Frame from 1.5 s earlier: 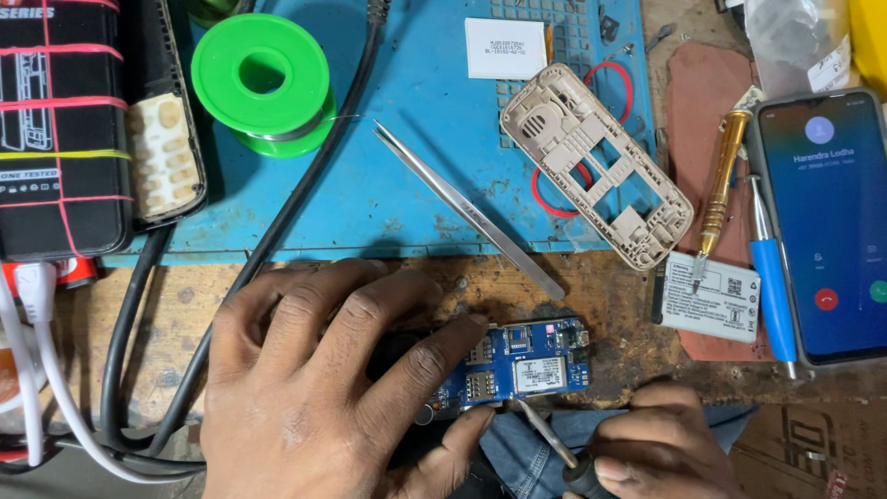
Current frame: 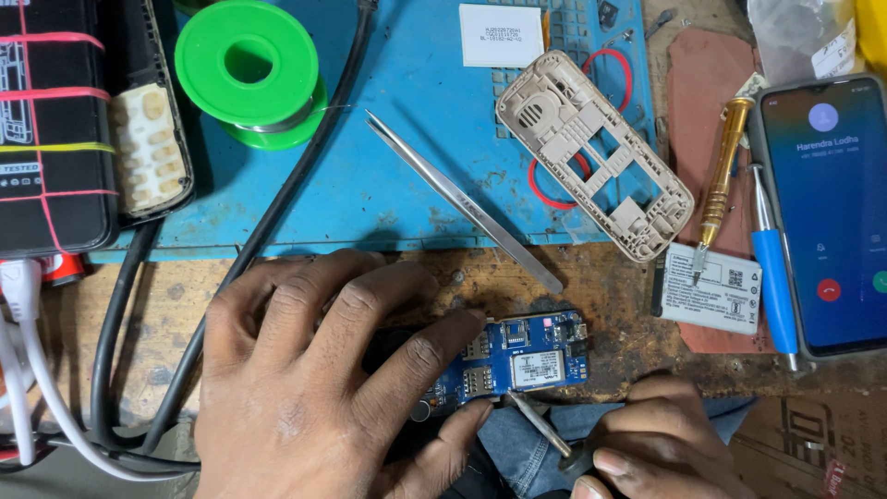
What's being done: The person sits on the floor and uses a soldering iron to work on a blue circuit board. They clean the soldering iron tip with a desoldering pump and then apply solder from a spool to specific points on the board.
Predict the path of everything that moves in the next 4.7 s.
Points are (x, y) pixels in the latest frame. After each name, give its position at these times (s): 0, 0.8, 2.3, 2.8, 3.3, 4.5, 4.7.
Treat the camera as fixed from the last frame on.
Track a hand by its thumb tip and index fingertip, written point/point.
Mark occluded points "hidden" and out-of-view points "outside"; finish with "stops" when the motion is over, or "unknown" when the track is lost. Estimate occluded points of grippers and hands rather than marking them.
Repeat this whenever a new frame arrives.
soldering iron: (579, 464) (650, 491) (688, 396) (752, 456) (593, 475) (585, 473) (585, 473)
left hand: (479, 413)/(463, 320) (478, 415)/(466, 324) (467, 423)/(456, 320) (468, 428)/(453, 316) (472, 426)/(454, 320) stops
right hand: (569, 474)/(613, 449) (620, 478)/(657, 449) (595, 438)/(672, 406) (664, 462)/(743, 448) (577, 471)/(628, 451) (572, 462)/(611, 455) (571, 464)/(613, 458)

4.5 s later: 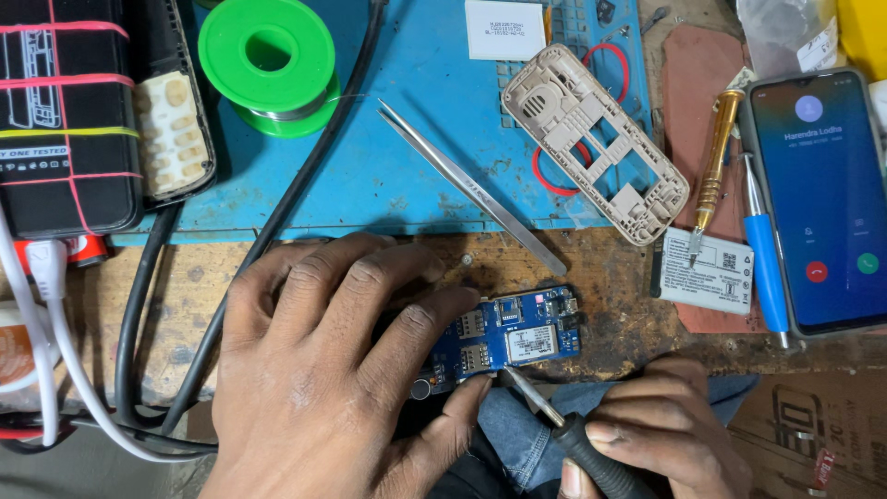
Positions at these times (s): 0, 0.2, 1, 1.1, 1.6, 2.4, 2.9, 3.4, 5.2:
soldering iron: (583, 445) (583, 445) (595, 457) (612, 451) (697, 479) (664, 436) (446, 348) (468, 325) (491, 320)
blue phone circuit board: (482, 338) (482, 338) (480, 340) (482, 339) (480, 337) (464, 336) stops
left hand: (479, 391)/(461, 288) (479, 390)/(461, 287) (478, 394)/(462, 292) (479, 396)/(463, 293) (488, 404)/(465, 283) outside outside/(451, 447) outside/(461, 432) (496, 487)/(458, 447)
right hand: (571, 435)/(608, 426) (570, 438)/(610, 429) (581, 450)/(626, 430) (591, 446)/(640, 428) (635, 460)/(688, 457) (634, 430)/(679, 421) (782, 339)/outside (766, 341)/(836, 275) unknown

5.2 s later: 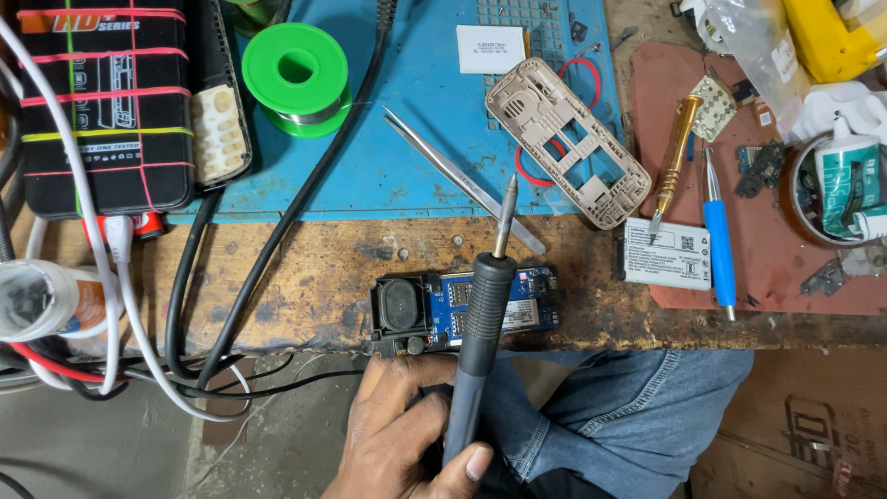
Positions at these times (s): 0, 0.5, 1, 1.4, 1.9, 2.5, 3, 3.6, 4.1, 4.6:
soldering iron: (486, 308) (488, 317) (729, 412) (624, 416) (568, 431) (565, 432) (569, 435) (552, 423) (554, 424) (558, 427)
left hand: (489, 453)/(457, 424) (503, 458)/(466, 425) (561, 484)/(557, 474) (435, 398)/(367, 304) (445, 357)/(407, 262) (451, 345)/(412, 266) (453, 342)/(412, 266) stops

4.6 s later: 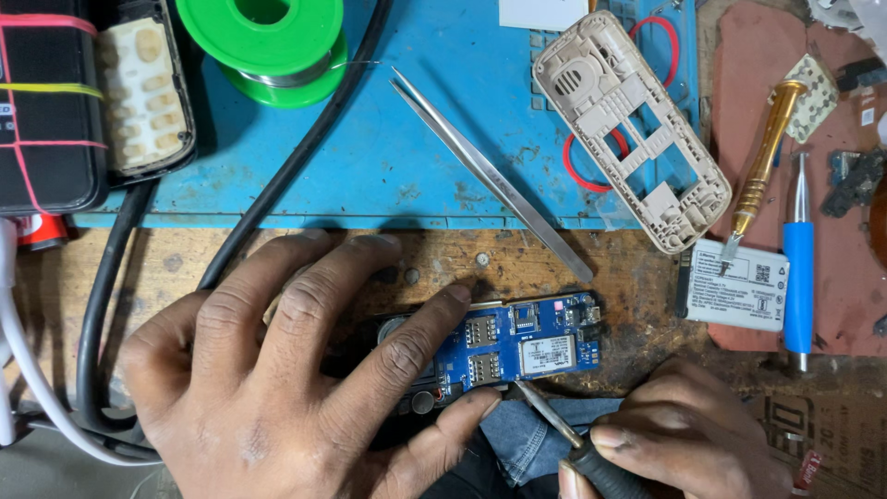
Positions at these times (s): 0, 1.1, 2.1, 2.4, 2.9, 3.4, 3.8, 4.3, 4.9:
soldering iron: (593, 464) (600, 469) (586, 461) (579, 459) (578, 457) (577, 456) (575, 454) (578, 454) (596, 478)
right hand: (563, 444)/(615, 409) (568, 457)/(613, 414) (567, 461)/(609, 441) (565, 467)/(601, 443) (561, 465)/(599, 443) (558, 469)/(598, 444) (554, 469)/(597, 443) (554, 469)/(599, 440) (603, 472)/(618, 441)

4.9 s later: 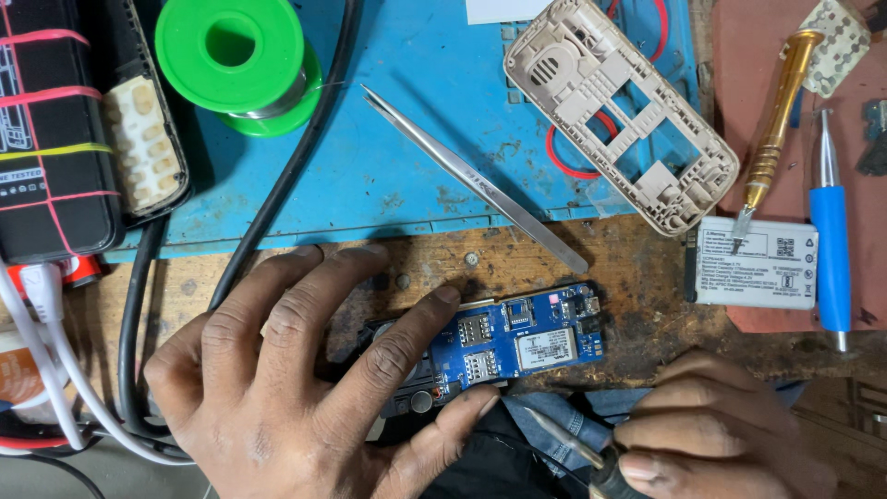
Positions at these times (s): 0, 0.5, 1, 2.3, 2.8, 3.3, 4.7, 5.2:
soldering iron: (615, 473) (638, 457) (599, 455) stops
right hand: (625, 466)/(636, 434) (620, 470)/(630, 428) (612, 455)/(614, 418) (594, 457)/(609, 418) (591, 454)/(609, 416) (602, 450)/(609, 414) (593, 452)/(606, 418) (607, 452)/(611, 416)

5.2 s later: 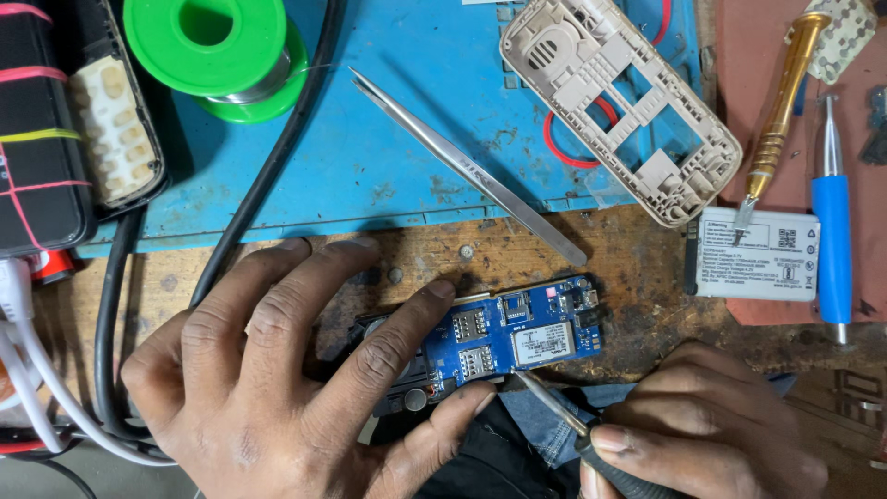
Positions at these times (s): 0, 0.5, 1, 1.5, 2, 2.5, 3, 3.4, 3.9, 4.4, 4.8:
soldering iron: (596, 446) (595, 452) (591, 452) (595, 444) (597, 454) (594, 448) (595, 445) (610, 458) (645, 455) (718, 436) (675, 406)
left hand: (495, 377)/(431, 274) (495, 377)/(431, 274) (494, 378)/(429, 273) (494, 380)/(430, 276) (492, 380)/(429, 277) (494, 382)/(430, 278) (492, 379)/(432, 277) (494, 379)/(427, 277) (490, 380)/(431, 272) (484, 390)/(423, 285) (480, 393)/(430, 291)
right hand: (606, 446)/(610, 409) (599, 452)/(610, 414) (603, 446)/(607, 412) (601, 447)/(606, 406) (606, 444)/(605, 402) (601, 454)/(611, 411) (600, 440)/(613, 406) (618, 460)/(637, 414) (668, 488)/(663, 445) (685, 470)/(708, 450) (636, 423)/(694, 393)

